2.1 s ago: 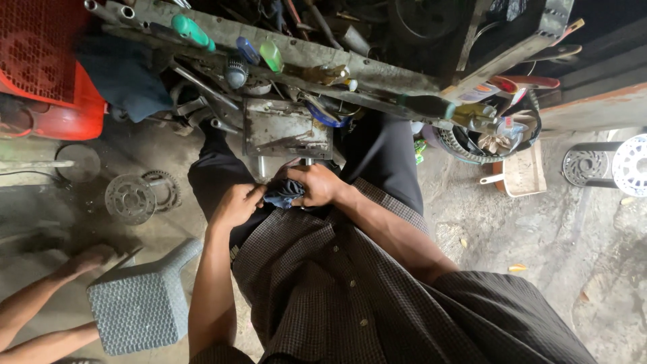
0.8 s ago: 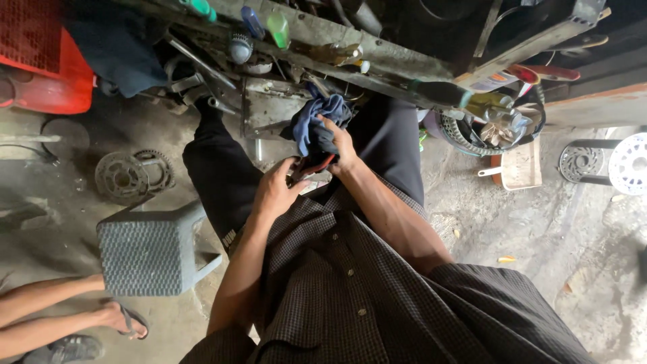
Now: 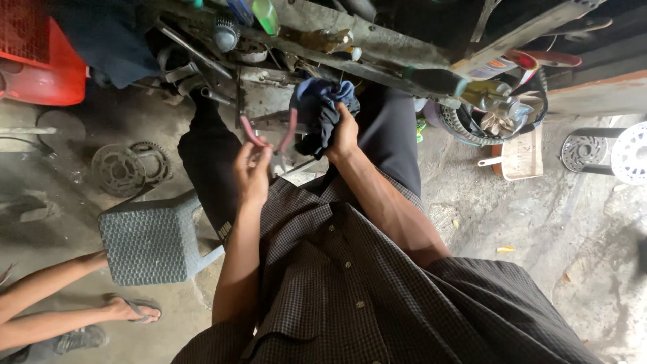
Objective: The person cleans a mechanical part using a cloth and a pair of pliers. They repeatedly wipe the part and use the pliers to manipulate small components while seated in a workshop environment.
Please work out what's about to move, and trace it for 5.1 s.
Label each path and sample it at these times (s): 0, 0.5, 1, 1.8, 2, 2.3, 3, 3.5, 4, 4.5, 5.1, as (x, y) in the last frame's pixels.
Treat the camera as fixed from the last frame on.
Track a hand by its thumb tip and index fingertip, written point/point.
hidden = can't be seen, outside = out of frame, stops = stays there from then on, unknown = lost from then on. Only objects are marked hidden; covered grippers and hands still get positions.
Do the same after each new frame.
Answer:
blue and black cloth: (319, 111) (307, 134) (303, 142) (297, 127) (300, 131) (309, 115) (316, 109) (314, 111) (310, 113) (307, 115) (292, 125)
red-handled pliers: (273, 145) (245, 131) (276, 132) (253, 132) (258, 133) (285, 144) (287, 143) (284, 135) (287, 149) (274, 150) (260, 150)
left hand: (270, 149)/(268, 141) (241, 138)/(238, 130) (269, 139)/(269, 127) (248, 142)/(246, 125) (254, 142)/(254, 124) (282, 149)/(281, 145) (299, 148)/(293, 148) (295, 139)/(286, 134) (295, 149)/(288, 151) (302, 153)/(296, 154) (270, 153)/(266, 149)
right hand: (338, 102)/(318, 100) (316, 115)/(300, 123) (298, 136)/(297, 125) (301, 135)/(289, 126) (301, 137)/(296, 128) (316, 127)/(303, 119) (302, 124)/(307, 113) (300, 131)/(301, 118) (292, 133)/(302, 116) (296, 128)/(316, 99) (290, 149)/(297, 111)

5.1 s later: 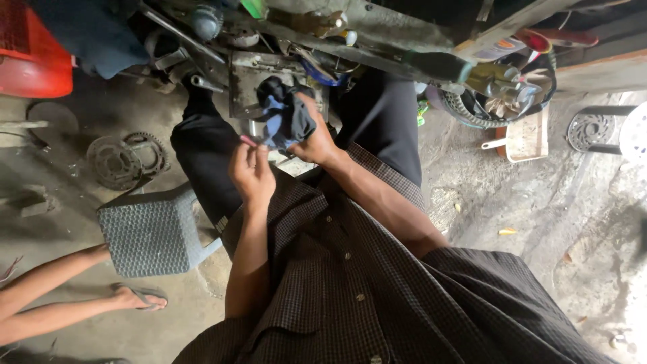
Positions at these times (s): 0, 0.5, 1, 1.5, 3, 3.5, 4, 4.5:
blue and black cloth: (284, 115) (293, 124) (304, 116) (326, 90) (308, 128) (305, 132) (282, 119) (316, 130)
red-handled pliers: (252, 143) (244, 143) (252, 134) (277, 161) (278, 124) (283, 121) (272, 112) (289, 120)
left hand: (263, 145)/(259, 141) (246, 144)/(247, 137) (260, 140)/(263, 131) (265, 151)/(271, 148) (264, 134)/(271, 132) (272, 138)/(276, 137) (267, 135)/(280, 138) (272, 132)/(283, 139)
right hand: (284, 140)/(289, 101) (296, 139)/(282, 117) (293, 120)/(296, 106) (314, 88)/(314, 78) (300, 126)/(290, 136) (294, 136)/(293, 127) (275, 134)/(289, 104) (303, 137)/(303, 125)

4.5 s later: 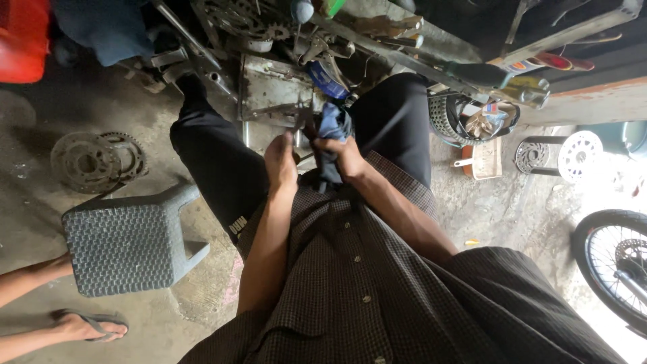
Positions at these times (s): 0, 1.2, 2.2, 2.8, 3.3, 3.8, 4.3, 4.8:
blue and black cloth: (332, 136) (307, 128) (305, 140) (330, 119) (297, 116) (314, 120) (317, 115) (307, 120)
red-handled pliers: (303, 124) (272, 110) (285, 121) (273, 114) (276, 138) (288, 138) (298, 119) (296, 124)
left hand: (286, 134)/(295, 143) (262, 127)/(270, 122) (271, 134)/(276, 129) (263, 131)/(265, 124) (273, 136)/(277, 138) (282, 134)/(287, 135) (297, 136)/(299, 146) (310, 142)/(310, 153)
right hand: (319, 142)/(318, 131) (299, 132)/(297, 117) (297, 156)/(292, 130) (323, 113)/(324, 108) (296, 132)/(292, 112) (317, 129)/(308, 117) (311, 125)/(316, 102) (305, 131)/(313, 102)

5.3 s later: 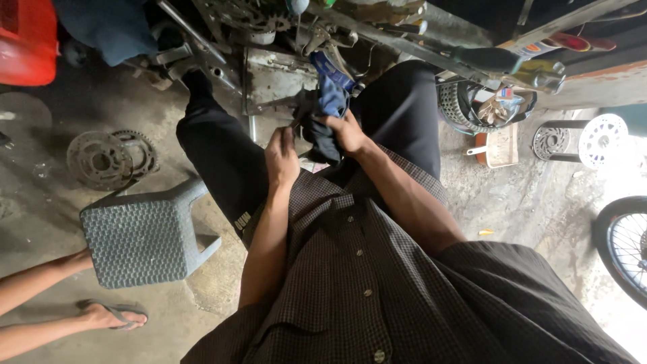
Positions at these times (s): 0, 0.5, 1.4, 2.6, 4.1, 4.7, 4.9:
blue and black cloth: (323, 116) (323, 132) (312, 138) (346, 100) (323, 130) (316, 133) (311, 135)
red-handled pliers: (296, 121) (290, 107) (282, 119) (287, 129) (281, 137) (297, 169) (303, 174)
left hand: (288, 130)/(293, 134) (277, 125)/(282, 123) (298, 136)/(297, 128) (289, 135)/(296, 134) (276, 139)/(288, 138) (295, 154)/(301, 166) (299, 155)/(303, 165)
right hand: (324, 118)/(320, 108) (323, 131)/(317, 137) (308, 149)/(306, 134) (347, 103)/(345, 91) (317, 141)/(338, 109) (318, 152)/(313, 135) (314, 157)/(309, 127)

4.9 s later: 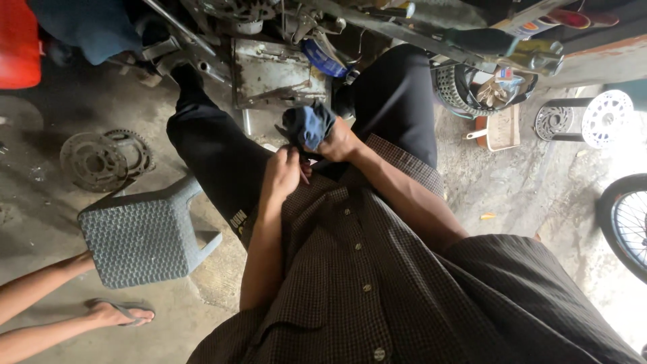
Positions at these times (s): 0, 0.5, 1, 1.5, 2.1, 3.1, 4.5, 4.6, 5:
blue and black cloth: (306, 126) (292, 126) (310, 130) (305, 148) (324, 115) (340, 114) (315, 117) (326, 122) (344, 117)
red-handled pliers: (300, 167) (297, 165) (286, 118) (264, 119) (290, 128) (297, 137) (286, 138) (308, 123) (288, 139)
left hand: (295, 147)/(300, 157) (286, 150)/(293, 149) (278, 136)/(284, 129) (264, 128)/(271, 129) (307, 143)/(282, 128) (310, 143)/(307, 135) (309, 135)/(298, 135) (321, 143)/(312, 122) (308, 142)/(297, 148)
right hand: (310, 149)/(304, 119) (301, 150)/(293, 121) (321, 130)/(306, 138) (306, 174)/(296, 143) (325, 134)/(324, 107) (346, 103)/(330, 100) (357, 102)/(327, 84) (321, 121)/(320, 89) (350, 97)/(345, 97)

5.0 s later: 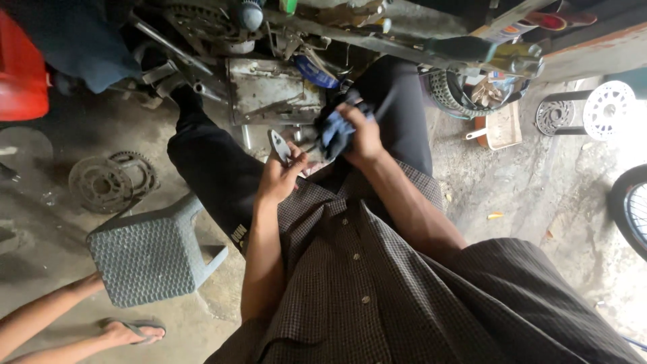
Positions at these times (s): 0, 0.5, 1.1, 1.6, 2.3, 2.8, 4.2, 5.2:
blue and black cloth: (338, 127) (313, 125) (326, 120) (335, 105) (311, 123) (324, 129) (306, 120) (313, 119)
red-handled pliers: (285, 153) (316, 183) (304, 152) (320, 163) (295, 154) (304, 140) (307, 157) (297, 145)
left hand: (304, 155)/(295, 161) (318, 157)/(318, 181) (296, 144)/(316, 163) (316, 149)/(320, 166) (275, 146)/(304, 151) (284, 143)/(312, 148) (303, 154)/(298, 144) (298, 153)/(295, 142)
right hand: (342, 108)/(338, 109) (303, 147)/(306, 115) (329, 113)/(312, 132) (322, 122)/(314, 115) (315, 112)/(322, 113) (327, 107)/(321, 113) (293, 139)/(309, 110) (303, 132)/(316, 101)

